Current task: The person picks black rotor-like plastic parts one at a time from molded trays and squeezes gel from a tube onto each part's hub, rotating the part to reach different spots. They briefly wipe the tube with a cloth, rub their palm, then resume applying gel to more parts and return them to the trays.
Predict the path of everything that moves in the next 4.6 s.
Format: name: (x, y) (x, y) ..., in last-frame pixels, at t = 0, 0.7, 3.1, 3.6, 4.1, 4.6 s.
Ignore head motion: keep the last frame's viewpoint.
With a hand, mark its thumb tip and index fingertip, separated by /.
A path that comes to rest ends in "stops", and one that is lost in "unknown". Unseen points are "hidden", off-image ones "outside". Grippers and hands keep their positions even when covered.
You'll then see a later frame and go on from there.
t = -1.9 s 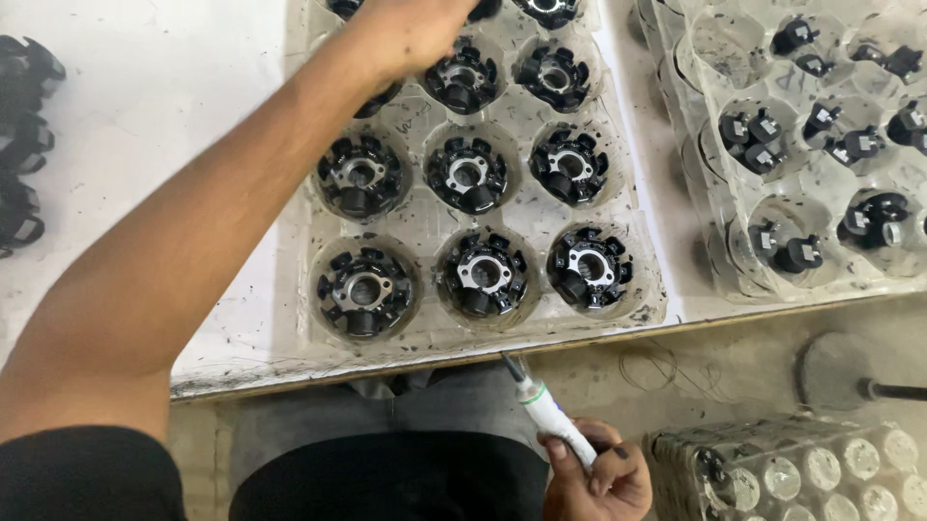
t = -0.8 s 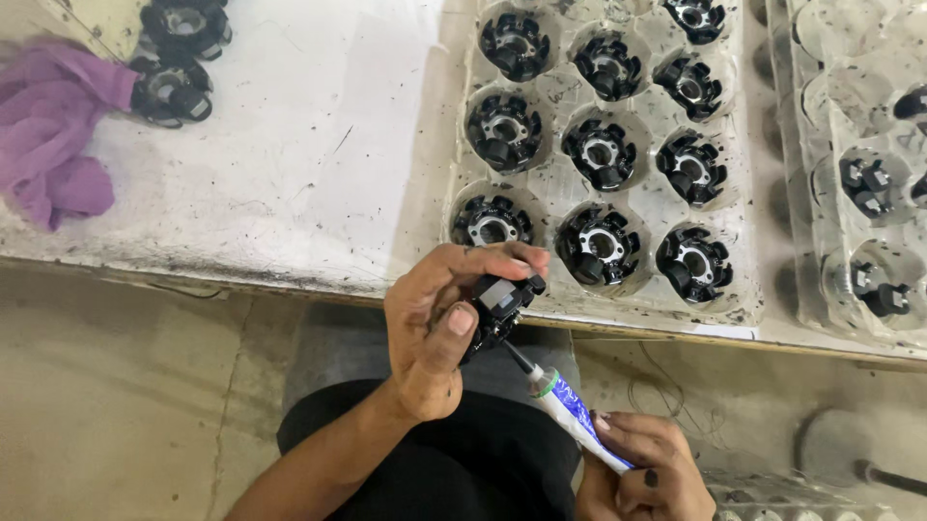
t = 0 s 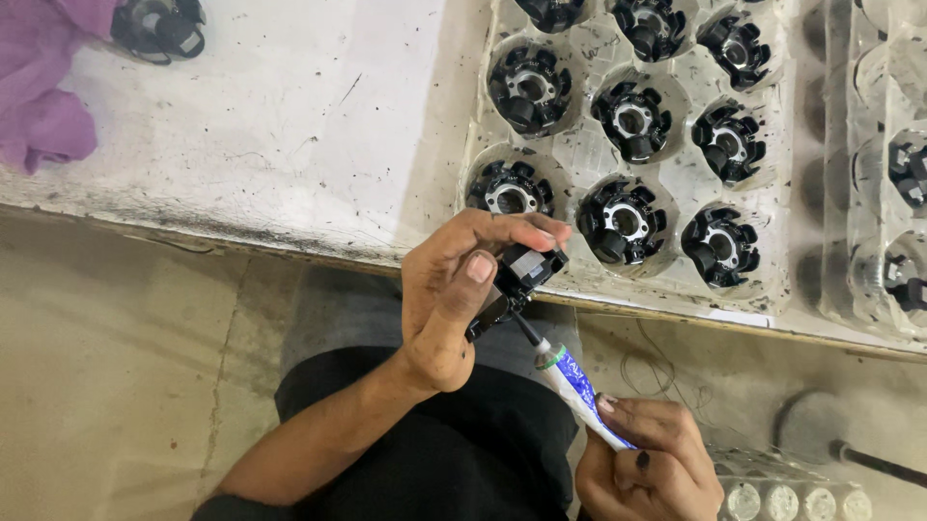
white and blue gel tube: (575, 388) (591, 384) (579, 379) (651, 392) (617, 364) (588, 368)
black rotor part: (508, 287) (503, 285) outside stops
black rotor part: (734, 51) (734, 51) hidden (709, 116) (518, 164) (520, 263)
left hand: (480, 261)/(534, 250) (449, 242)/(508, 225) unknown
right hand: (596, 407)/(631, 465) (607, 406)/(647, 450) (590, 397)/(621, 446) (641, 415)/(673, 443) (610, 380)/(661, 427) (594, 384)/(641, 431)

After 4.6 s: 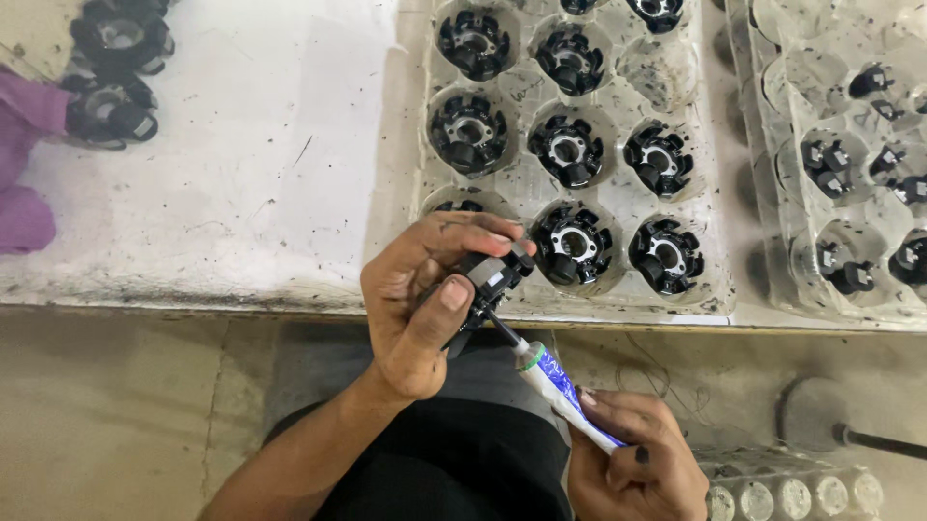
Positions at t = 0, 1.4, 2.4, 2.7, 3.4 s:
white and blue gel tube: (558, 389) (581, 381) (564, 391) (608, 398) (617, 413)
black rotor part: (479, 295) (452, 284) (469, 301) (505, 272) (653, 88)
left hand: (456, 283)/(489, 252) (397, 255)/(451, 232) (421, 262)/(478, 255) (446, 217)/(507, 224) (664, 47)/(654, 49)
right hand: (567, 404)/(614, 445) (587, 396)/(625, 450) (575, 409)/(631, 469) (611, 404)/(652, 451) (625, 427)/(665, 476)

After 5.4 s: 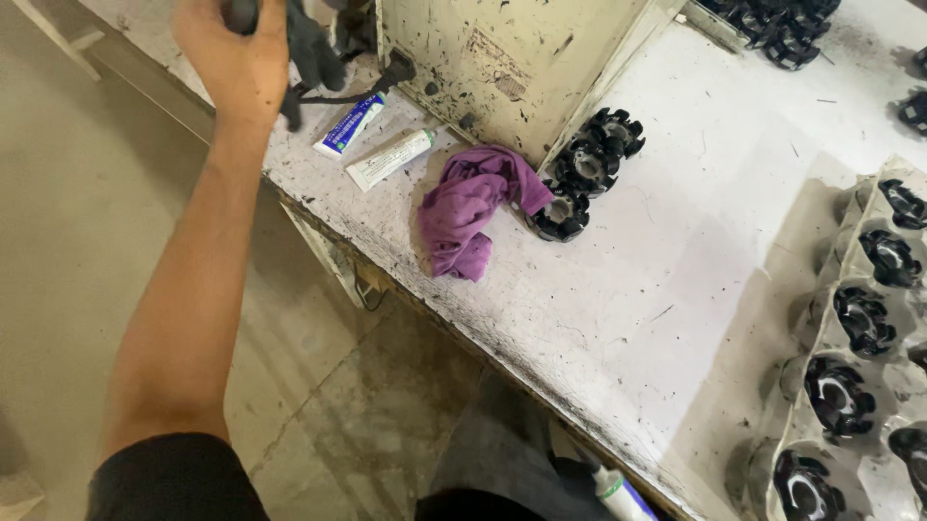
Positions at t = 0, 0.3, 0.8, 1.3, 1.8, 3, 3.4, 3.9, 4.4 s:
white and blue gel tube: (623, 499) (628, 423) (612, 396) (620, 423) (609, 437) (645, 464) (635, 478) (629, 480) (616, 481)
dark gray cloth: (294, 43) (453, 245) (547, 373) (581, 389) (564, 423) (593, 440) (601, 441) stops
left hand: outside (416, 207)/(398, 204) (503, 346)/(518, 333) (557, 402)/(559, 378) (555, 426)/(540, 409) (599, 433)/(572, 422) (608, 428)/(590, 420) (604, 418)/(591, 416) (605, 422)/(601, 420)
right hand: (666, 475)/(705, 503) (643, 455)/(696, 506) (616, 419)/(666, 463) (626, 440)/(678, 465) (654, 476)/(667, 446) (674, 512)/(699, 471) outside (636, 513)/outside outside

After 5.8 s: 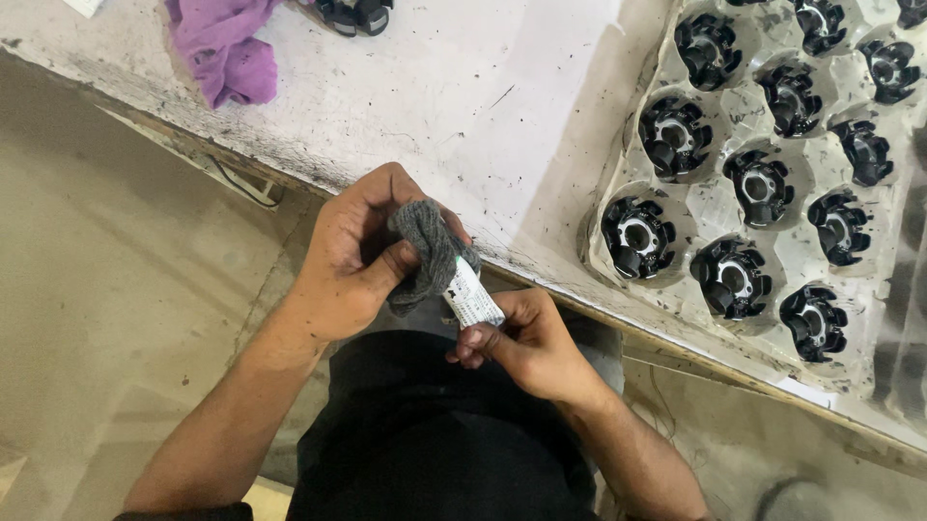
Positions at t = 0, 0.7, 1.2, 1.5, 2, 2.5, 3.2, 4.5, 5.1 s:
white and blue gel tube: (468, 294) (476, 307) (478, 312) (473, 310) (471, 307) (467, 315) (469, 298) (488, 303) (486, 303)
dark gray cloth: (427, 250) (423, 256) (432, 270) (436, 259) (416, 253) (416, 247) (430, 241) (455, 253) (445, 239)
left hand: (431, 247)/(417, 225) (418, 259)/(415, 234) (434, 262)/(427, 240) (435, 255)/(430, 239) (416, 250)/(408, 230) (416, 232)/(411, 227) (427, 232)/(424, 222) (445, 250)/(453, 228) (444, 230)/(445, 218)
right hand: (463, 329)/(457, 341) (503, 317)/(461, 338) (465, 349)/(458, 347) (474, 344)/(458, 351) (483, 345)/(472, 348) (484, 368)/(495, 372) (470, 343)/(467, 345) (486, 354)/(465, 347) (495, 369)/(472, 323)

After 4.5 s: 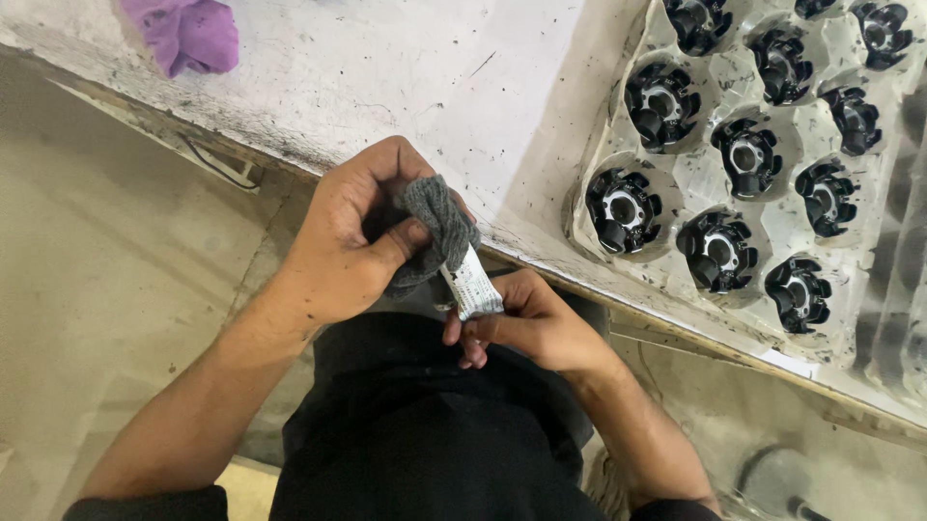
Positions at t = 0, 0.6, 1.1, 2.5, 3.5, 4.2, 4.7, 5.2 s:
white and blue gel tube: (469, 281) (468, 280) (483, 284) (487, 260) (482, 314) (494, 267) (463, 244) (492, 196)
dark gray cloth: (433, 229) (422, 213) (441, 204) (449, 195) (439, 241) (434, 245) (403, 231) (231, 40)
left hand: (422, 226)/(429, 201) (421, 205)/(420, 191) (445, 179)/(455, 170) (436, 190)/(439, 169) (450, 211)/(465, 200) (416, 236)/(428, 214) (359, 222)/(377, 203) (145, 55)/outside
right hand: (470, 333)/(448, 327) (479, 347)/(454, 301) (484, 383)/(481, 362) (496, 309)/(508, 317) (483, 411)/(471, 369) (489, 296)/(510, 250) (480, 266)/(489, 230) (503, 219)/(509, 186)

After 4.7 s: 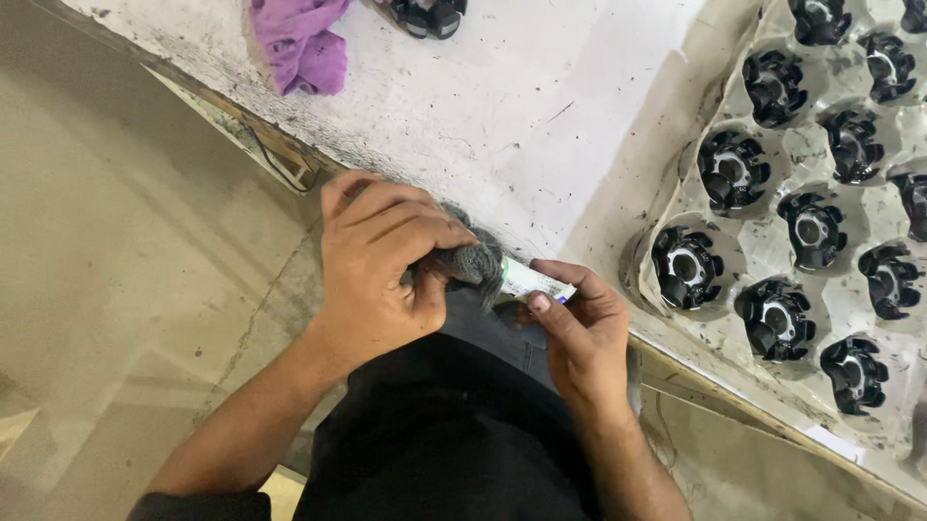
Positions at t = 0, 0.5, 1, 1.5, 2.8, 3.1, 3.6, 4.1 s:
white and blue gel tube: (527, 282) (554, 237) (583, 275) (744, 397) (817, 485) (832, 478) (743, 428) (707, 418)
black rotor part: outside outside outside outside outside outside (734, 273) (715, 282)
dark gray cloth: (466, 260) (333, 67) outside stops
left hand: (439, 251)/(464, 237) (269, 78)/(266, 24) outside (662, 170)/(698, 128) outside outside (677, 205)/(748, 232) (663, 223)/(730, 245)
right hand: (535, 303)/(547, 269) (562, 261)/(571, 230) (608, 295)/(585, 259) (753, 432)/(760, 382) (820, 515)/(838, 498) (826, 504)/(852, 493) (720, 437)/(804, 469) (680, 428)/(747, 453)

